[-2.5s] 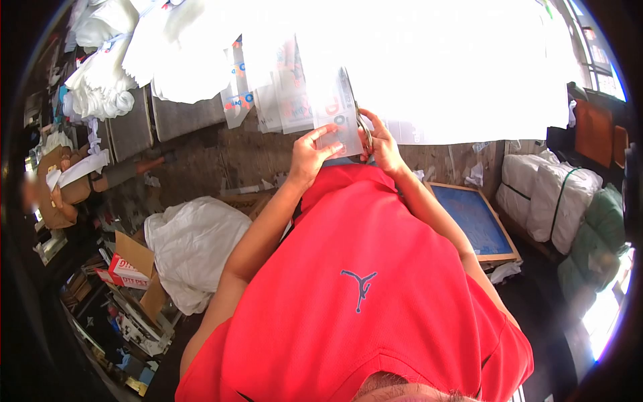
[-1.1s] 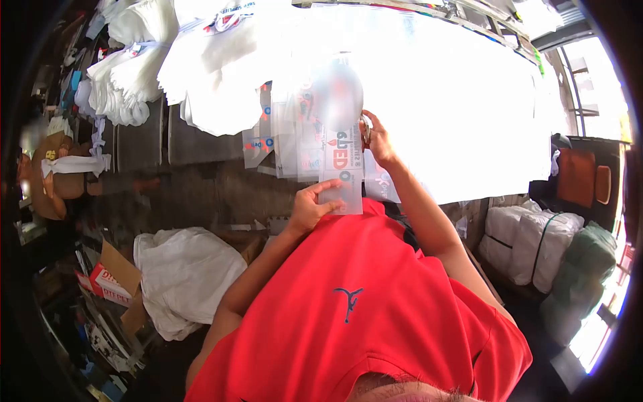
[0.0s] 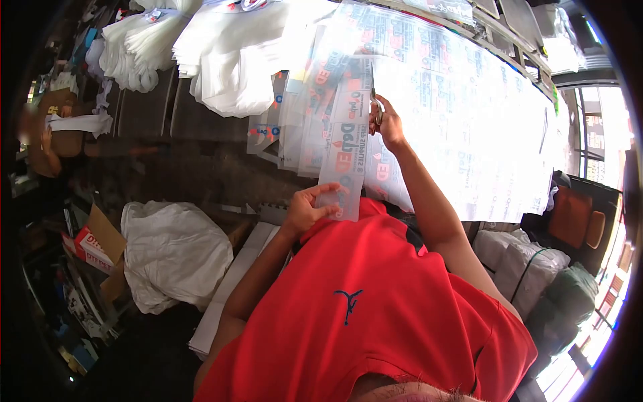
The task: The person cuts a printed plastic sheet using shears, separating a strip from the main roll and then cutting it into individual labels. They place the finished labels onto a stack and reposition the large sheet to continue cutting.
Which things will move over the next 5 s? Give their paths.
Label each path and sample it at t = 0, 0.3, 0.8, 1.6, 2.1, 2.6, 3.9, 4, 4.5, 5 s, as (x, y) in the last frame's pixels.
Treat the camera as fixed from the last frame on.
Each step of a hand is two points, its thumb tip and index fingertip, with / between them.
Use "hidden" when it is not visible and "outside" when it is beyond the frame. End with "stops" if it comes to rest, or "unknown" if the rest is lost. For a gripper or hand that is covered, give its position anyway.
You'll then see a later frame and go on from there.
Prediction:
metal shears: (375, 100) (376, 104) (373, 96) (375, 85) (375, 86) (431, 69) (436, 239) (429, 246) (427, 258) (401, 236)
large printed plastic sheet: (457, 131) (457, 131) (457, 131) (457, 131) (457, 131) (457, 131) (457, 131) (457, 131) (485, 179) (475, 186)
printed plastic label strip: (347, 139) (348, 138) (345, 138) (345, 139) (346, 137) (359, 74) (338, 87) (338, 87) hidden hidden
left hand: (336, 205)/(338, 185) (338, 205)/(340, 185) (336, 206)/(337, 186) (335, 208)/(336, 187) (335, 209)/(337, 188) (414, 22)/(410, 19) (334, 140)/(323, 130) (357, 196)/(347, 199) (375, 177)/(373, 168) (374, 189)/(373, 175)
right hand: (375, 100)/(372, 95) (373, 97)/(371, 92) (373, 96)/(371, 90) (377, 83)/(371, 80) (376, 89)/(372, 77) (431, 77)/(431, 63) (429, 250)/(439, 234) (429, 257)/(432, 239) (440, 267)/(422, 261) (409, 242)/(396, 229)

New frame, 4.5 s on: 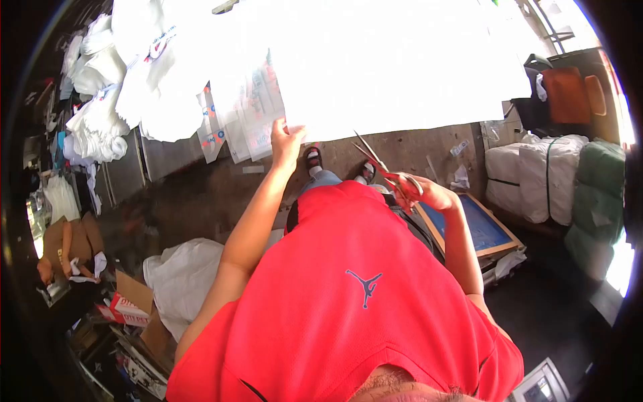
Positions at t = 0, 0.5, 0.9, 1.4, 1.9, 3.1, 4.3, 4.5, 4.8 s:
metal shears: (386, 172) (345, 162) (344, 160) (341, 159) (335, 147) (328, 126) (322, 119) (322, 116) (322, 112)
large printed plastic sheet: (397, 60) (394, 75) (394, 78) (393, 78) (395, 76) (399, 56) stops
left hand: (302, 123)/(299, 117) (309, 135)/(305, 125) (311, 137)/(306, 126) (312, 137)/(307, 127) (311, 138)/(306, 128) (303, 137)/(301, 126) stops
right hand: (402, 174)/(387, 180) (351, 161)/(343, 159) (346, 162)/(341, 156) (343, 171)/(340, 155) (337, 160)/(336, 146) (330, 137)/(329, 122) (318, 118)/(319, 111) (316, 112)/(316, 106) (318, 105)/(315, 102)

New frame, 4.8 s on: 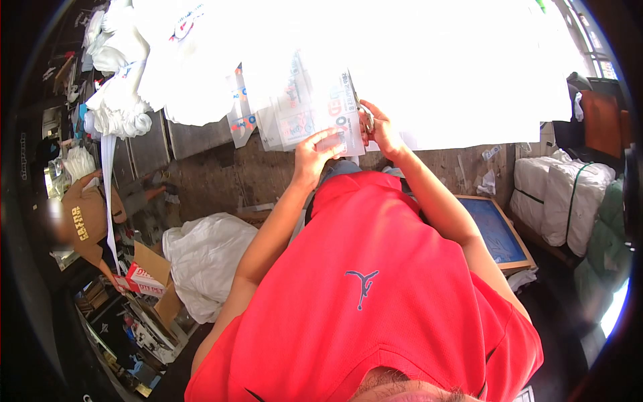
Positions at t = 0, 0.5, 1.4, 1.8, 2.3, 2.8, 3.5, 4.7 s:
metal shears: (364, 115) (360, 103) (344, 59) (343, 59) (343, 57) (341, 54) (344, 50) (340, 42)
printed plastic label strip: (335, 100) (334, 96) (316, 81) (323, 77) (317, 60) stops
left hand: (340, 144)/(337, 128) (341, 145)/(337, 128) (325, 145)/(322, 126) (319, 71)/(314, 63) (319, 65)/(316, 56) (321, 67)/(317, 57) (322, 68)/(316, 57) (323, 72)/(318, 61)
right hand: (361, 108)/(357, 101) (354, 103)/(353, 91) (340, 54)/(339, 55) (347, 67)/(343, 55) (340, 56)/(341, 52) (339, 54)/(338, 48) (344, 49)/(340, 43) (337, 39)/(335, 36)

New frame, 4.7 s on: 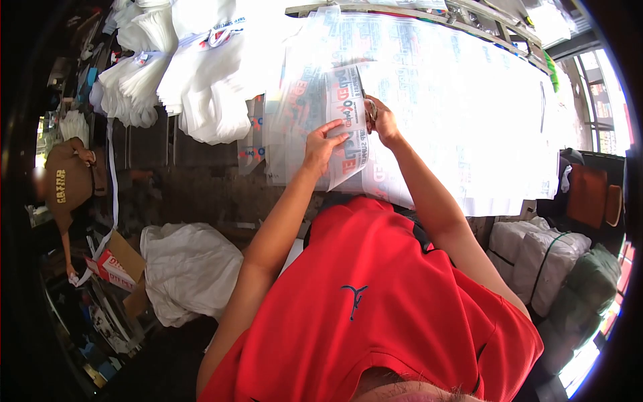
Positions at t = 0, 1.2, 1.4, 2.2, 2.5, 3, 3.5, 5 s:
metal shears: (368, 105) (363, 91) (373, 90) (441, 220) (434, 233) (429, 230) (414, 247) (402, 234)
large printed plastic sheet: (458, 121) (458, 121) (458, 121) (458, 121) (458, 121) (458, 121) (446, 152) (469, 189)
printed plastic label strip: (347, 121) (344, 116) (330, 122) (314, 64) (308, 76) (309, 81) hidden hidden
left hand: (346, 134)/(344, 120) (344, 134)/(341, 119) (331, 117)/(327, 100) (314, 61)/(302, 40) (305, 89)/(297, 79) (304, 66)/(283, 63) (372, 203)/(366, 210) (377, 198)/(375, 198)
right hand: (367, 102)/(364, 95) (363, 92)/(361, 81) (373, 99)/(370, 82) (435, 229)/(445, 216) (427, 237)/(438, 228) (420, 237)/(435, 224) (426, 259)/(418, 247) (408, 240)/(398, 230)

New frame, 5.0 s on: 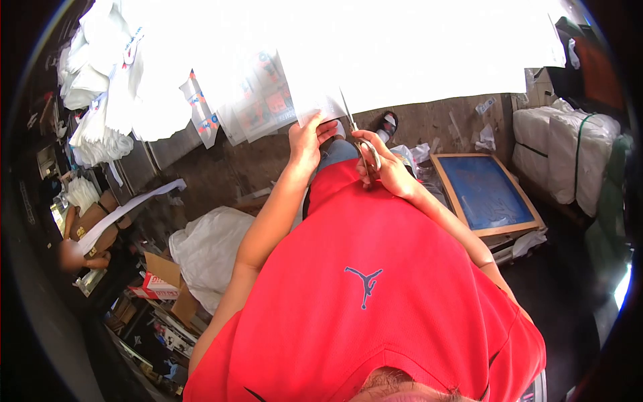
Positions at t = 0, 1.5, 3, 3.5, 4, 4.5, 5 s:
metal shears: (358, 139) (337, 115) (319, 91) (315, 81) (309, 67) (297, 37) (287, 29)
large printed plastic sheet: (417, 48) (415, 26) outside stops
printed plastic label strip: hidden (296, 73) (284, 74) (281, 74) (274, 67) (250, 56) (242, 60)
left hand: (320, 109)/(323, 110) (308, 111)/(312, 114) (298, 112)/(305, 116) (295, 112)/(301, 117) (288, 109)/(296, 116) (267, 112)/(274, 118) (258, 114)/(265, 119)
right hand: (364, 142)/(353, 135) (341, 132)/(339, 108) (313, 90)/(316, 83) (308, 77)/(310, 71) (304, 66)/(303, 56) (290, 32)/(289, 27) (282, 27)/(283, 22)

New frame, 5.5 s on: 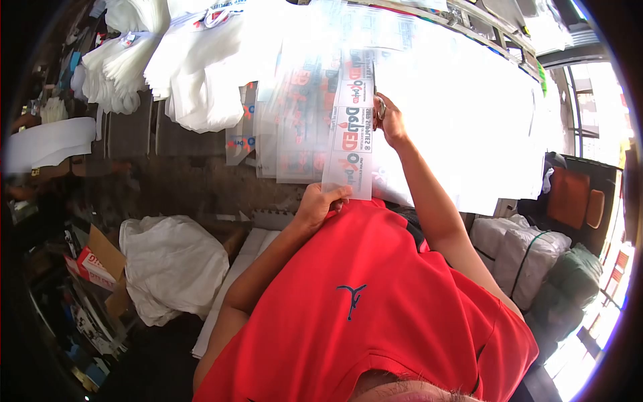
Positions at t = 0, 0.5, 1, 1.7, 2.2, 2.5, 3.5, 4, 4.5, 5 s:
metal shears: (379, 105) (377, 99) (377, 95) (376, 89) (376, 80) (377, 64) (442, 210) (415, 237) (409, 240) (394, 238)
large printed plastic sheet: (457, 121) (457, 121) (457, 121) (457, 121) (457, 121) (457, 121) (457, 121) (457, 121) (454, 141) (450, 145)
printed plastic label strip: (352, 126) (348, 126) (347, 128) (345, 126) (346, 126) (350, 122) (308, 57) (311, 80) hidden hidden
left hand: (347, 187)/(346, 190) (346, 188)/(345, 192) (343, 189)/(344, 196) (341, 193)/(340, 198) (342, 196)/(341, 203) (335, 183)/(336, 183) (293, 91)/(294, 94) (312, 130)/(312, 142) (375, 188)/(376, 190) (383, 190)/(384, 189)
right hand: (375, 96)/(370, 93) (374, 89)/(370, 88) (374, 84)/(372, 83) (374, 88)/(370, 77) (375, 79)/(369, 68) (379, 67)/(374, 54) (437, 214)/(447, 202) (424, 248)/(418, 233) (417, 252)/(407, 235) (398, 246)/(395, 227)

